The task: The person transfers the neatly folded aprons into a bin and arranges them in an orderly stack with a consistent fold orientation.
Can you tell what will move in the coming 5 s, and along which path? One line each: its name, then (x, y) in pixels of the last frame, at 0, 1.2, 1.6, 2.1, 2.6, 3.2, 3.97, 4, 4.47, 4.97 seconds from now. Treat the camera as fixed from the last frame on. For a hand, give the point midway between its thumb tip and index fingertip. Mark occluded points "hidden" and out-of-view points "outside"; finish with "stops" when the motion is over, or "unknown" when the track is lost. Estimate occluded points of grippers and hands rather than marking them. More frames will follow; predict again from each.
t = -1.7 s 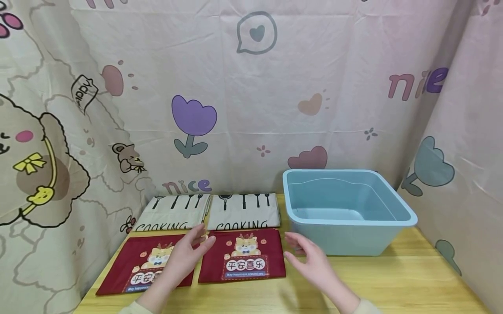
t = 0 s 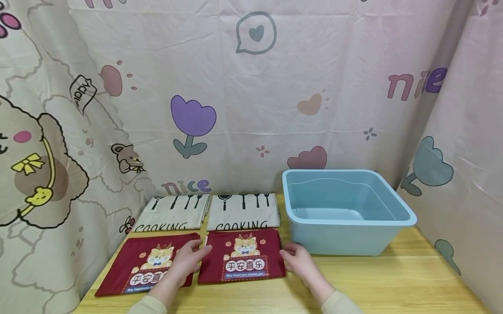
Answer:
folded red apron with cartoon print: (242, 256) (240, 256) (235, 251) (228, 245) (224, 238) (224, 229) (264, 206) (265, 206) (301, 195) (329, 188)
left hand: (200, 246) (195, 251) (187, 246) (177, 239) (173, 232) (172, 224) (208, 200) (210, 199) (244, 189) (276, 183)
right hand: (279, 252) (273, 251) (269, 244) (263, 235) (260, 227) (262, 217) (306, 197) (309, 197) (342, 184) (369, 179)

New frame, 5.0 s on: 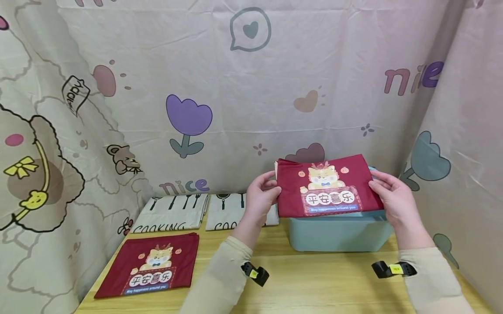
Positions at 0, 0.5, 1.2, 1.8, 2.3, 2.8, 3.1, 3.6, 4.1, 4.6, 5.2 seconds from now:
folded red apron with cartoon print: (326, 186) (339, 183) (327, 214) stops
left hand: (273, 181) (287, 177) (287, 180) (286, 184) (283, 191) (278, 199) (275, 203) (267, 208) (259, 212) (244, 214) (224, 219)
right hand: (367, 175) (377, 172) (375, 181) (364, 184) (354, 188) (342, 196) (333, 198) (316, 202) (300, 209) (288, 214) (265, 223)

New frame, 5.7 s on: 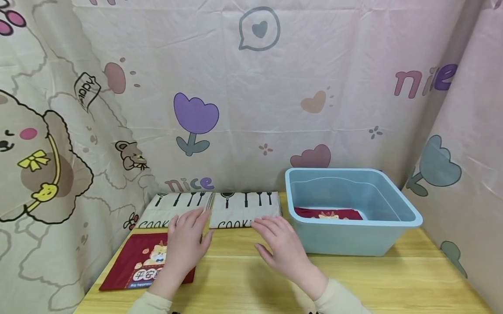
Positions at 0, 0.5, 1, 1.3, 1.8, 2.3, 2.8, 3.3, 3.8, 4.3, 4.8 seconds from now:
folded red apron with cartoon print: (152, 261) (152, 261) (152, 261) (153, 260) (160, 260) (187, 259) (209, 258) (215, 258) stops
left hand: (204, 223) (177, 231) (162, 242) (161, 253) (169, 256) (194, 257) (215, 258) (219, 249) (195, 239) (178, 238) (174, 242)
right hand: (248, 236) (237, 242) (238, 244) (239, 245) (240, 245) (245, 243) (249, 242) (252, 242) (251, 242) (252, 245) (253, 247)

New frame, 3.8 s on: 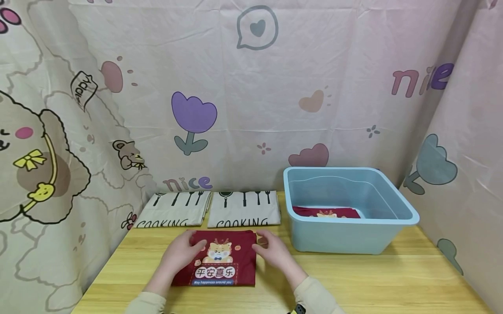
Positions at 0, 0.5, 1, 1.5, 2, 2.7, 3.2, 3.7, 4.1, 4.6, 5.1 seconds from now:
folded red apron with cartoon print: (214, 257) (214, 257) (214, 257) (213, 257) (214, 256) (216, 258) (217, 251) (214, 239) (211, 228) (209, 218) (220, 206)
left hand: (194, 238) (177, 238) (172, 242) (173, 244) (173, 246) (175, 249) (173, 242) (166, 230) (162, 218) (159, 207) (168, 195)
right hand: (250, 241) (250, 244) (252, 246) (252, 248) (251, 248) (250, 247) (252, 240) (251, 226) (249, 215) (249, 202) (261, 190)

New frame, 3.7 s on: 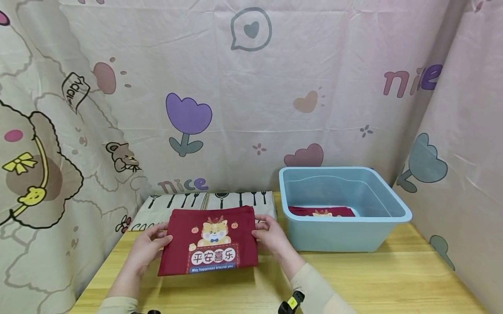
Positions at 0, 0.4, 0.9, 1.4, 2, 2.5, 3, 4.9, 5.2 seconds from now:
folded red apron with cartoon print: (211, 241) (208, 229) (206, 219) (217, 207) (243, 194) (268, 194) (286, 193) (335, 191) (322, 210)
left hand: (162, 232) (158, 221) (154, 209) (163, 197) (190, 184) (215, 186) (234, 183) (289, 175) (289, 174)
right hand: (248, 227) (246, 216) (246, 202) (258, 191) (284, 179) (307, 178) (327, 177) (372, 179) (368, 178)

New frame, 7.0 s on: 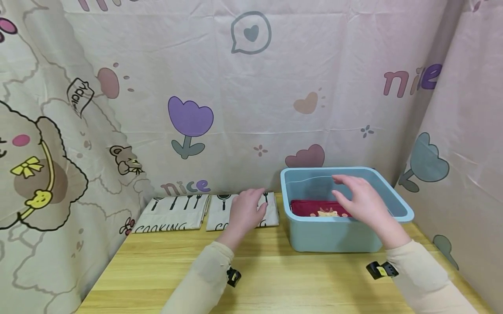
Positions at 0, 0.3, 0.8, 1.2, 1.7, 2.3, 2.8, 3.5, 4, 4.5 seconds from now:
folded white COOKING apron: (242, 212) (242, 212) (242, 212) (242, 212) (243, 211) (243, 212) (241, 220) (239, 232) (237, 240) (236, 247)
left hand: (261, 198) (253, 203) (243, 214) (239, 219) (237, 224) (236, 226) (233, 237) (228, 252) (224, 263) (222, 270)
right hand: (331, 187) (323, 189) (312, 195) (308, 198) (304, 198) (289, 196) (271, 200) (259, 213) (254, 228) (258, 233)

